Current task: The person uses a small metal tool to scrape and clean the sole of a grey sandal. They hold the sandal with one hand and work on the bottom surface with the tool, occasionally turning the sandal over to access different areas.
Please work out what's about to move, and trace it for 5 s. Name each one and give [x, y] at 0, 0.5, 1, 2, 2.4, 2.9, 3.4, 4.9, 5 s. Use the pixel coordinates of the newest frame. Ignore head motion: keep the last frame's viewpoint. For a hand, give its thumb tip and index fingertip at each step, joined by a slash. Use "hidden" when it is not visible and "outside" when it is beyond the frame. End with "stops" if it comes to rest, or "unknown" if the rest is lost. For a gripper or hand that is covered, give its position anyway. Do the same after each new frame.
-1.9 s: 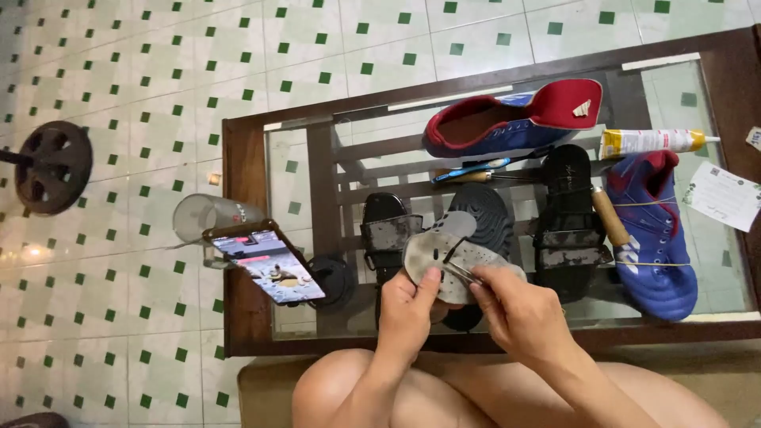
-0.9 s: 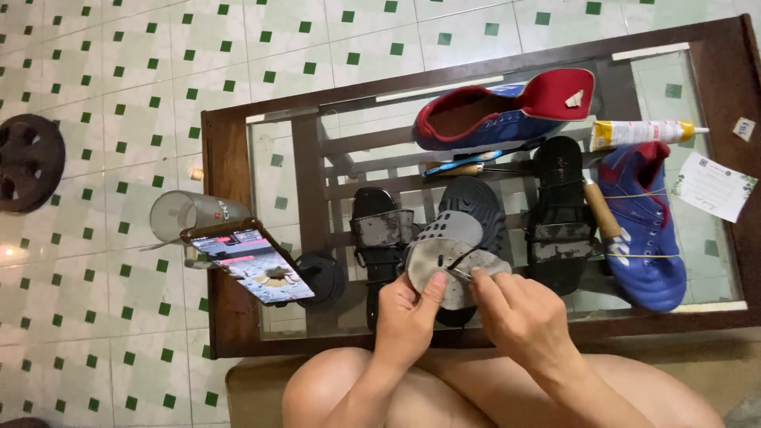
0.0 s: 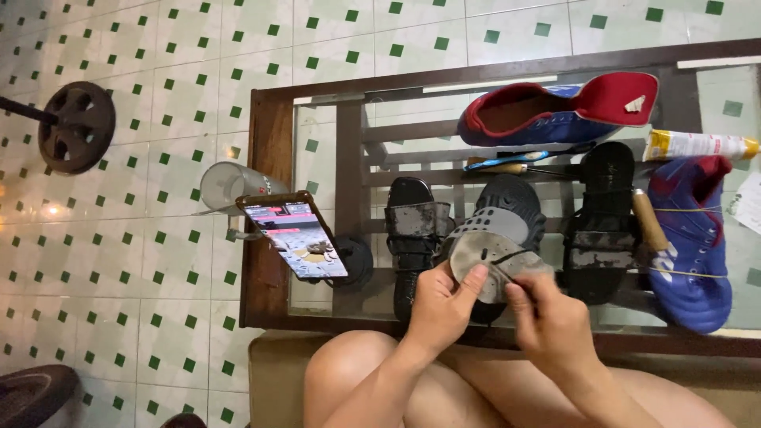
right hand: [513, 292]/[515, 285] [515, 290]/[516, 287] [517, 289]/[520, 288] [518, 289]/[521, 284] [516, 286]/[519, 303] [517, 289]/[518, 302] [519, 292]/[523, 289] [515, 291]/[520, 283] [515, 288]/[518, 278]

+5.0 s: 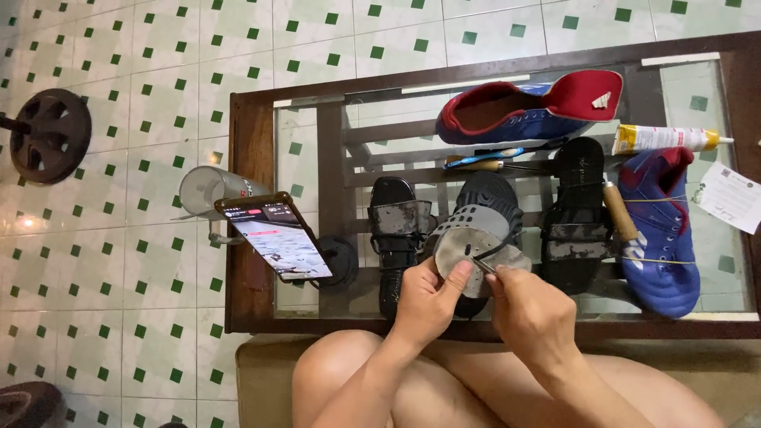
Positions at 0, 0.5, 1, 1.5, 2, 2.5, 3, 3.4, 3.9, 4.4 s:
left hand: [467, 264]/[466, 282] [469, 264]/[477, 259] [468, 263]/[476, 262] [468, 264]/[474, 265] [468, 261]/[476, 258] [466, 263]/[471, 261] [469, 264]/[473, 267] [466, 263]/[472, 262] [464, 263]/[471, 262] [465, 265]/[468, 274]
right hand: [495, 280]/[498, 271] [499, 277]/[503, 276] [499, 278]/[503, 285] [497, 276]/[499, 291] [500, 272]/[505, 287] [499, 272]/[496, 289] [492, 273]/[493, 290] [488, 280]/[492, 278] [489, 279]/[492, 279] [499, 280]/[495, 271]

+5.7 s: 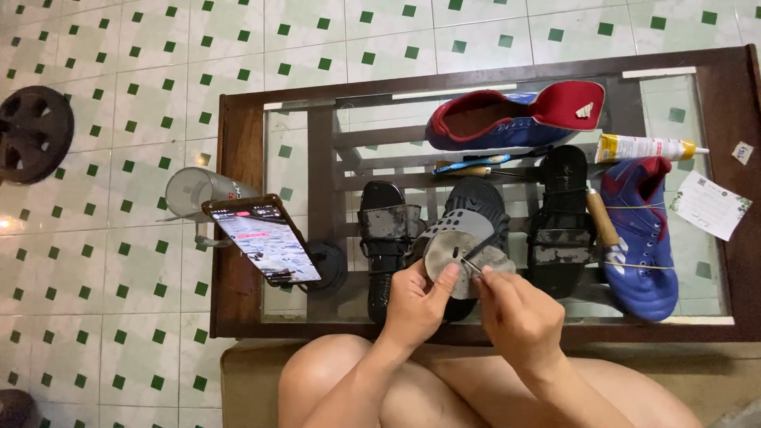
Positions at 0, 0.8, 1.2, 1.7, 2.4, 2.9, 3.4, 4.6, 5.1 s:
right hand: [483, 279]/[487, 274] [483, 279]/[480, 290] [480, 278]/[478, 293] [480, 274]/[476, 291] [478, 280]/[486, 276] stops

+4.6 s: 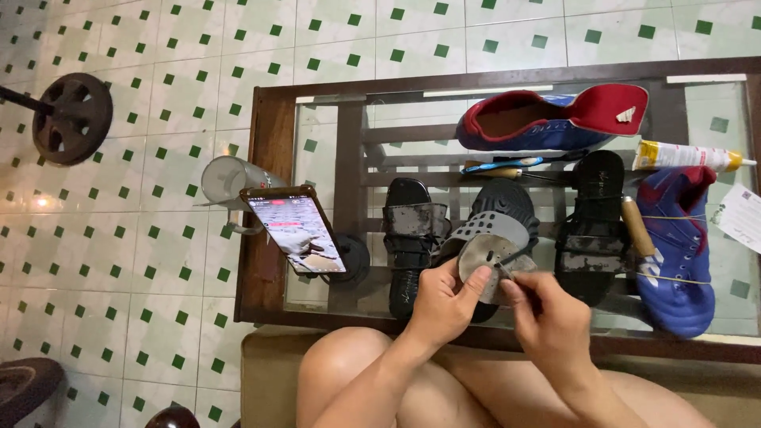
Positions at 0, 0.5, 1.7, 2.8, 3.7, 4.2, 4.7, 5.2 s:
small metal tool: [503, 272] [506, 271] [521, 268] [493, 265] [491, 266] [491, 263] [496, 263] [497, 266]
left hand: [486, 270]/[493, 261] [487, 269]/[494, 263] [465, 257]/[465, 283] [472, 261]/[478, 257] [472, 262]/[479, 258] [472, 260]/[478, 260] [476, 261]/[483, 267] [478, 264]/[485, 262]
right hand: [509, 288]/[516, 282] [513, 285]/[519, 279] [540, 283]/[531, 255] [514, 284]/[507, 270] [499, 284]/[495, 294] [500, 285]/[498, 287] [504, 285]/[507, 273] [505, 287]/[507, 283]

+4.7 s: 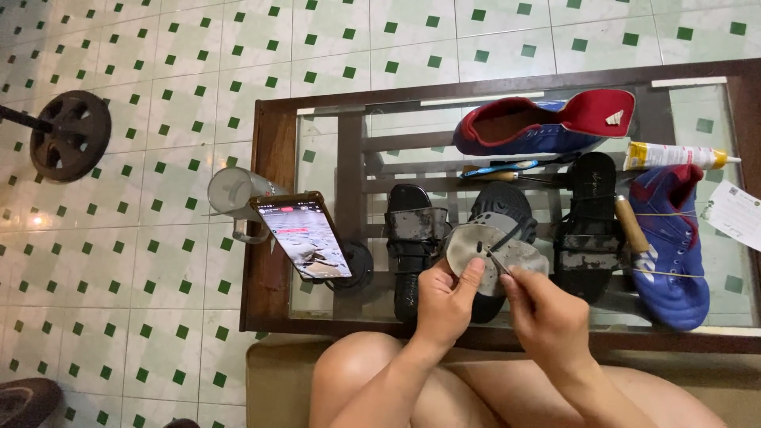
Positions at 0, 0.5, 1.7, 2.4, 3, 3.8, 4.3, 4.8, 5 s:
right hand: [507, 285]/[510, 273] [508, 287]/[510, 283] [512, 289]/[512, 289] [509, 290]/[513, 288] [519, 285]/[514, 300] [516, 284]/[528, 276] [517, 286]/[529, 282] [516, 286]/[526, 280] [521, 281]/[511, 296]

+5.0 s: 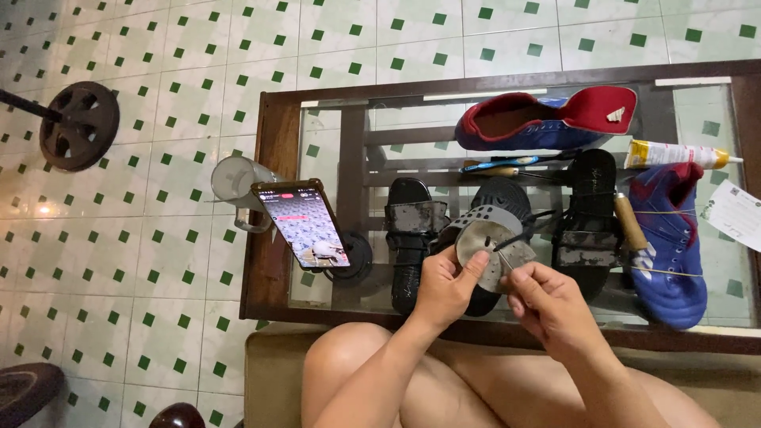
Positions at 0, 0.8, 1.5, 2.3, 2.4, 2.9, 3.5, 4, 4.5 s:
left hand: [484, 255]/[491, 252] [485, 253]/[489, 250] [483, 254]/[487, 257] [483, 254]/[488, 253] [482, 254]/[488, 257] [482, 254]/[488, 255] [482, 254]/[486, 260] [484, 263]/[490, 264] [486, 265]/[489, 272]
right hand: [517, 272]/[506, 287] [511, 277]/[523, 269] [515, 272]/[505, 287] [509, 277]/[516, 274] [512, 276]/[504, 288] [514, 273]/[504, 287] [513, 273]/[512, 292] [521, 282]/[512, 298] [525, 285]/[511, 301]

